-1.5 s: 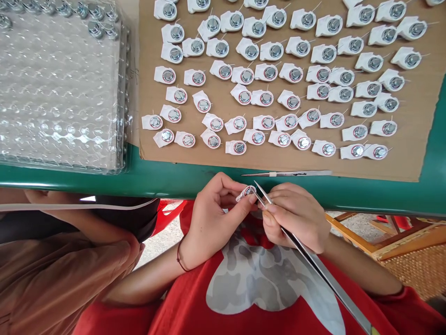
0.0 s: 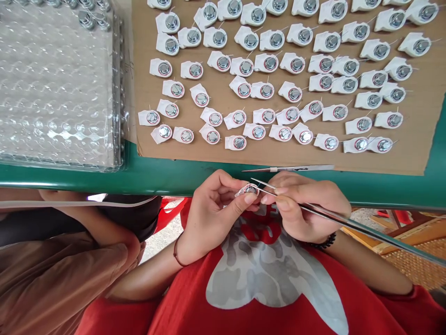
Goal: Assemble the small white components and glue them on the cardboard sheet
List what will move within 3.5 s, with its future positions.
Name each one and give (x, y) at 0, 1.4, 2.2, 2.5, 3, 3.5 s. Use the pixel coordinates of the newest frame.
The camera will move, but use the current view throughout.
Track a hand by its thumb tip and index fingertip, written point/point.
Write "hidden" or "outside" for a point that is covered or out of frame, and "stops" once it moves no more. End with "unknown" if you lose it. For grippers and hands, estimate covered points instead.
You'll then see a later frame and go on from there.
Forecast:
long metal tweezers: (346, 222) (339, 254) (329, 256) (324, 257) (345, 211) (347, 191)
right hand: (270, 201)/(272, 205) (274, 204)/(271, 206) (267, 201)/(267, 204) (263, 199)/(264, 206) (271, 190)/(267, 199) (277, 188)/(273, 192)

